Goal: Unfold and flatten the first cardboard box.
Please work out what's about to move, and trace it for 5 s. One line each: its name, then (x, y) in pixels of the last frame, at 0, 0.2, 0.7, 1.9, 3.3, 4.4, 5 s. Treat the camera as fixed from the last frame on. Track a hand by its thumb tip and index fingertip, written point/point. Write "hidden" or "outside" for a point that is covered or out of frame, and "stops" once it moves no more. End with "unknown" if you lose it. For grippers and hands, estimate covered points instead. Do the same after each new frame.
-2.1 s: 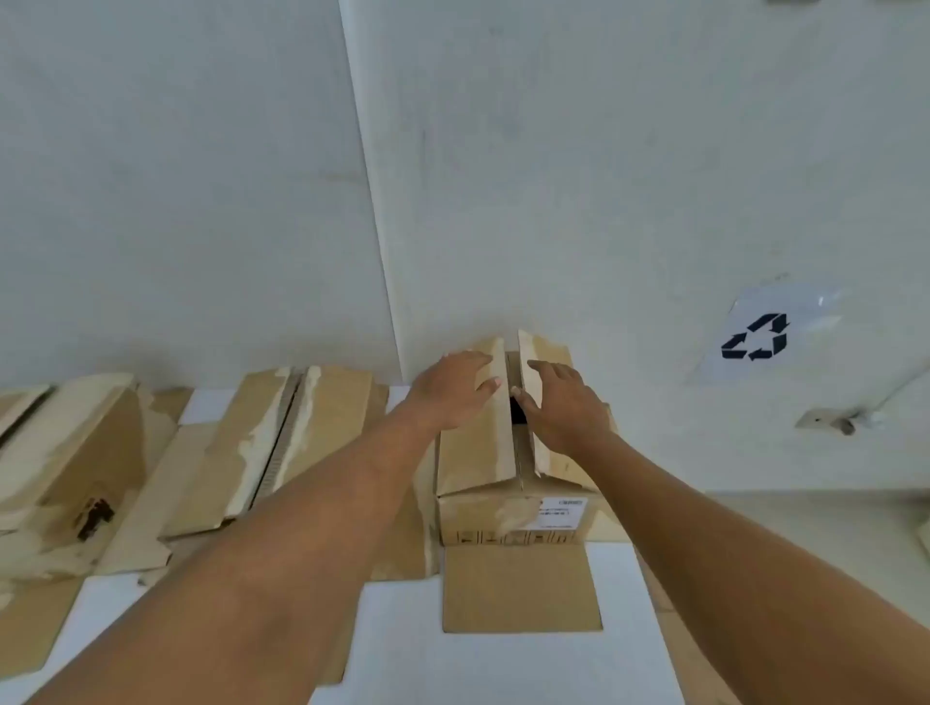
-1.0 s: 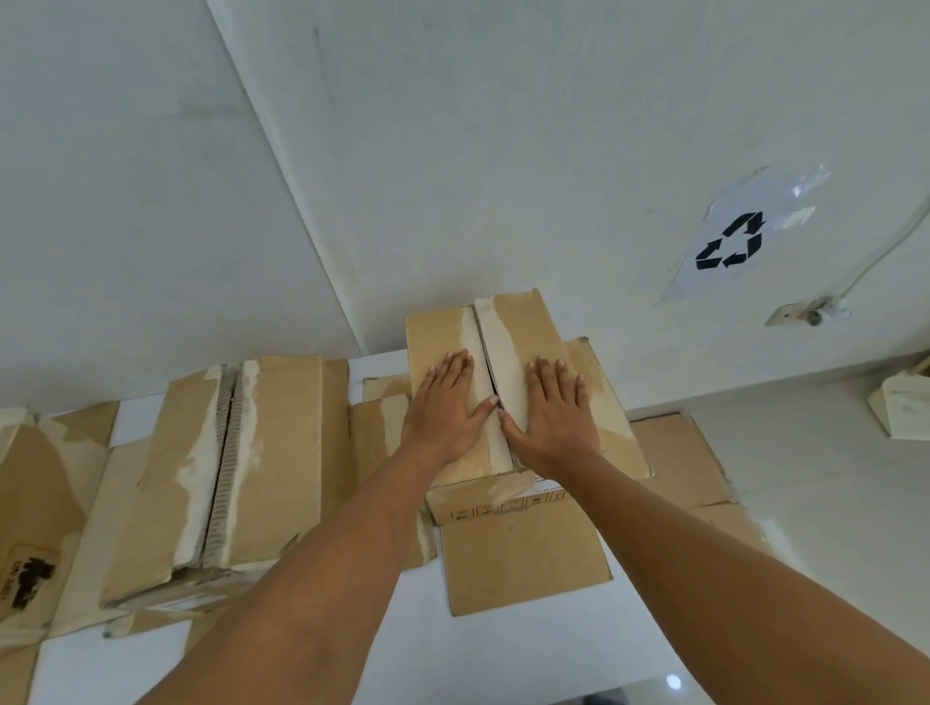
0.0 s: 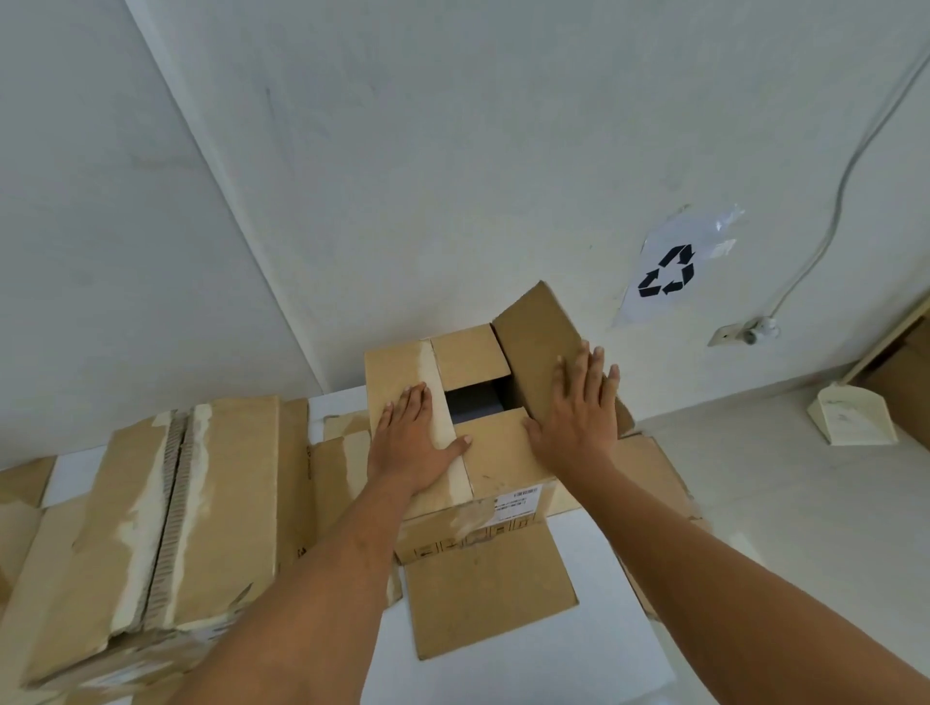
cardboard box with a blank white label: (465, 448) (464, 448) (463, 449) (450, 447) (449, 459) (463, 467) (459, 468)
left hand: (468, 433)/(420, 382) (466, 434)/(420, 382) (443, 414)/(419, 366) (373, 439)/(352, 422) (374, 436)/(353, 422) (373, 442)/(352, 426) (402, 427)/(364, 383)
right hand: (533, 409)/(570, 356) (515, 421)/(550, 385) (538, 428)/(545, 391) (462, 445)/(472, 412) (426, 465)/(458, 471) (448, 525)/(490, 523) (533, 441)/(555, 387)

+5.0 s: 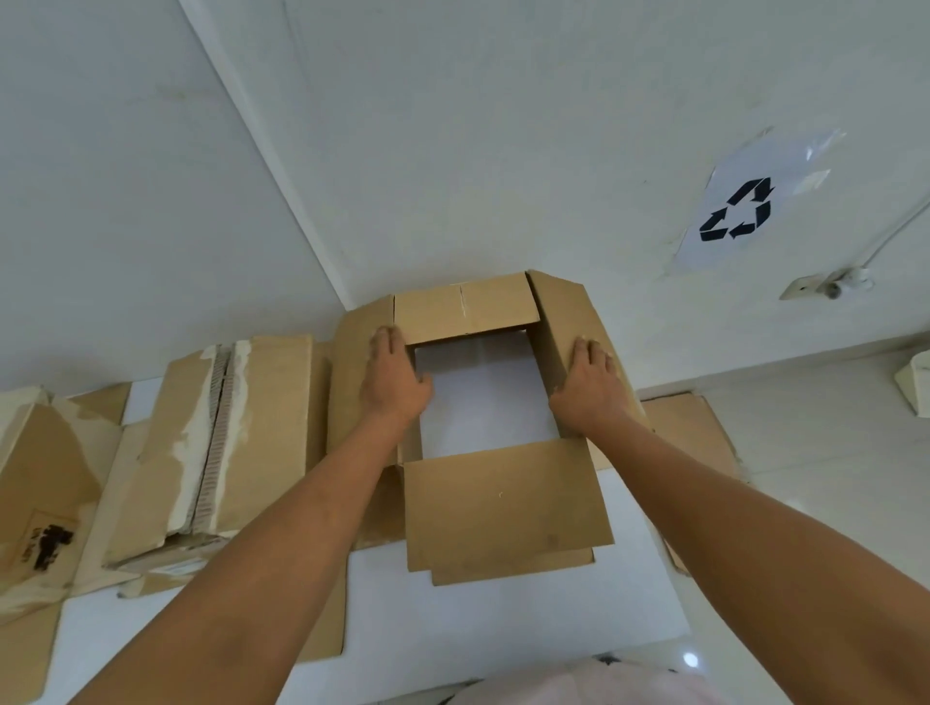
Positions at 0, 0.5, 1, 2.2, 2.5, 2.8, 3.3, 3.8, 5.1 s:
cardboard box with a blank white label: (482, 414) (481, 407) (477, 396) (473, 392) (479, 392) (481, 385) (530, 364) (588, 338) (511, 329)
left hand: (427, 371)/(390, 326) (437, 330)/(440, 298) (459, 283)/(432, 215) (592, 336)/(561, 340) (563, 359)/(547, 350) (558, 344)/(559, 338) (570, 276)/(568, 271) (567, 243)/(551, 229) (435, 284)/(410, 236)
right hand: (560, 392)/(589, 337) (566, 392)/(584, 339) (568, 388)/(585, 337) (614, 354)/(588, 358) (611, 394)/(627, 401) (604, 400)/(625, 413) (674, 312)/(681, 323) (735, 239)/(746, 252) (603, 238)/(616, 245)

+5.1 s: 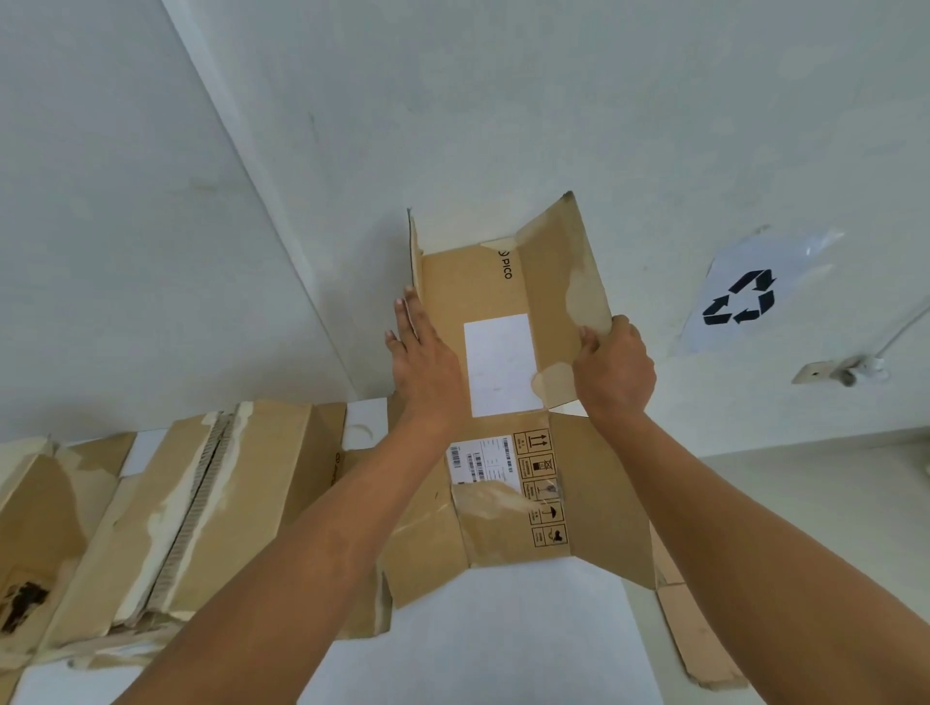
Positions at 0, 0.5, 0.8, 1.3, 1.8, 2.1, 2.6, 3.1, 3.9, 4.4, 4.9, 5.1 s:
cardboard box with a blank white label: (501, 414) (496, 439) (493, 483) (492, 498) (490, 507) (489, 510) (492, 512) (492, 510) (492, 525) (486, 514) (483, 503) (480, 500)
left hand: (429, 366)/(409, 320) (407, 398)/(404, 342) (411, 443)/(402, 397) (464, 497)/(438, 461) (474, 511)/(443, 472) (475, 512)/(443, 474) (475, 512)/(444, 476) (474, 535)/(462, 494) (526, 674)/(510, 572) (504, 632)/(494, 542) (496, 620)/(491, 538) (492, 617)/(487, 536)
right hand: (595, 331)/(608, 337) (580, 351)/(597, 357) (571, 404)/(585, 412) (545, 473)/(586, 423) (526, 498)/(555, 464) (509, 534)/(534, 495) (496, 556)/(523, 509) (496, 549)/(520, 505) (570, 628)/(561, 607) (698, 634)/(678, 636) (536, 592)/(488, 629) (527, 589)/(501, 618)

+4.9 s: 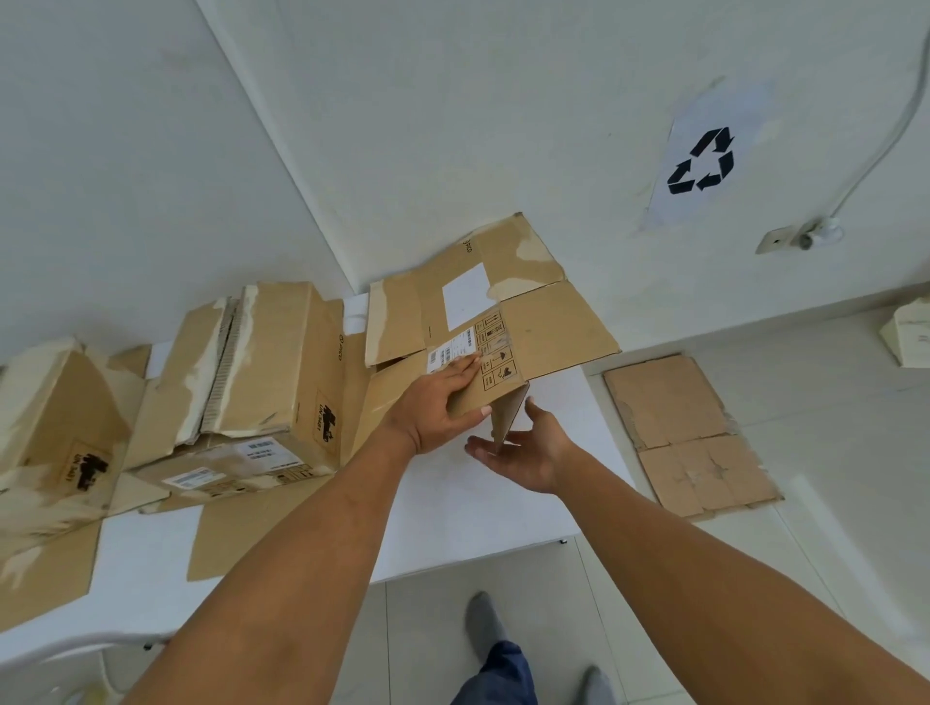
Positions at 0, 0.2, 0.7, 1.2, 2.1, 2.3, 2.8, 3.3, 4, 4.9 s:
cardboard box with a blank white label: (471, 329) (468, 326) (482, 344) (480, 358) (476, 361) (474, 358) (476, 359) (478, 366) (616, 404) (784, 409)
left hand: (488, 406)/(480, 355) (484, 404)/(476, 353) (507, 446)/(493, 386) (505, 448)/(472, 401) (458, 384)/(427, 355) (450, 353)/(422, 328) (427, 349)/(399, 341) (431, 354)/(377, 365) (540, 353)/(494, 365) (700, 371)/(647, 391)
right hand: (521, 398)/(484, 432) (514, 398)/(494, 419) (644, 376)/(594, 394) (570, 427)/(609, 400) (486, 391)/(510, 358) (486, 354)/(507, 333) (504, 337)/(519, 314) (538, 320)/(586, 330) (718, 351)/(744, 385) (869, 345)/(892, 372)

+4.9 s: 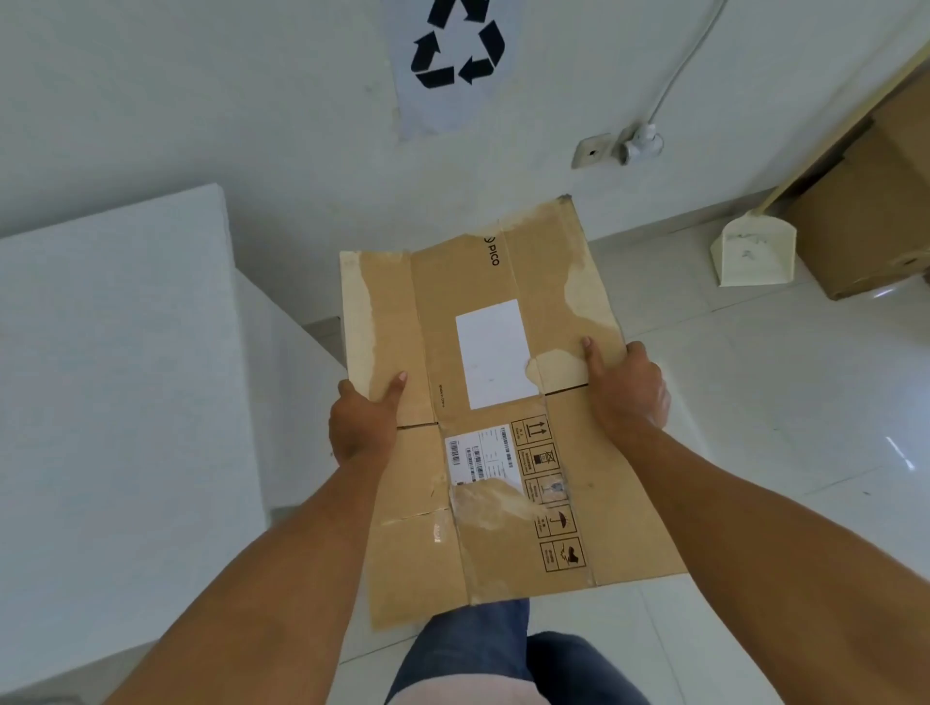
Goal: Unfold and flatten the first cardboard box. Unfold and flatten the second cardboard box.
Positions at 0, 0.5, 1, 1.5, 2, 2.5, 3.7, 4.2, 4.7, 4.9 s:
cardboard box with a blank white label: (494, 416) (503, 374) (507, 381) (510, 382) (506, 372) stops
left hand: (404, 369)/(355, 390) (423, 351)/(388, 378) (452, 367)/(429, 383) (465, 370)/(444, 380) (460, 359)/(438, 368) (460, 361)/(432, 364) (479, 372)/(456, 356) (466, 364)/(431, 341) (416, 421)/(364, 388) (357, 490)/(298, 450)
right hand: (591, 335)/(620, 360) (569, 307)/(591, 329) (552, 335)/(569, 347) (547, 347)/(562, 356) (540, 344)/(558, 350) (539, 343)/(558, 345) (515, 364)/(525, 339) (502, 342)/(516, 298) (485, 397)/(504, 314) (445, 471)/(465, 368)

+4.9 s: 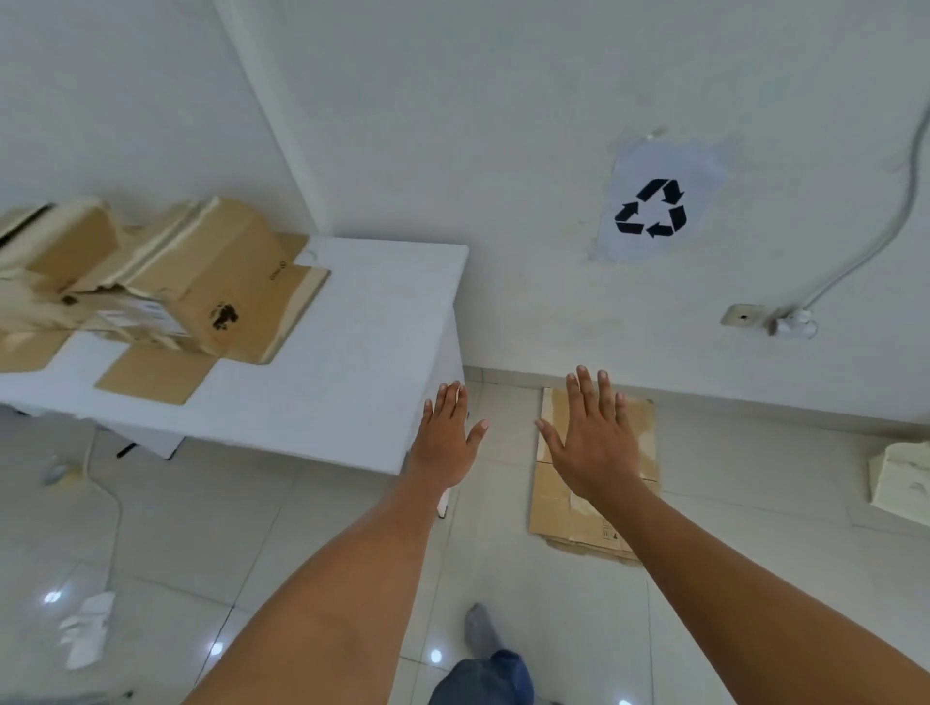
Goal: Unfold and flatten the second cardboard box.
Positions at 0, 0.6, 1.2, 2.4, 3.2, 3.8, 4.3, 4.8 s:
cardboard box with a torn corrugated flap edge: (189, 283) (189, 283) (189, 283) (223, 291) (227, 291) (231, 294) (234, 295) (220, 291)
left hand: (481, 420)/(458, 385) (236, 403)/(219, 372) (124, 302)/(116, 275) (145, 254)/(166, 228) (110, 221)/(120, 191) (120, 243)/(135, 235) (121, 246)/(138, 240) (135, 247)/(157, 244)
right hand: (544, 416)/(579, 373) (291, 379)/(336, 333) (150, 291)/(197, 258) (126, 242)/(179, 228) (200, 277)/(234, 259) (203, 278)/(227, 256) (133, 262)/(165, 249) (90, 208)/(98, 221)

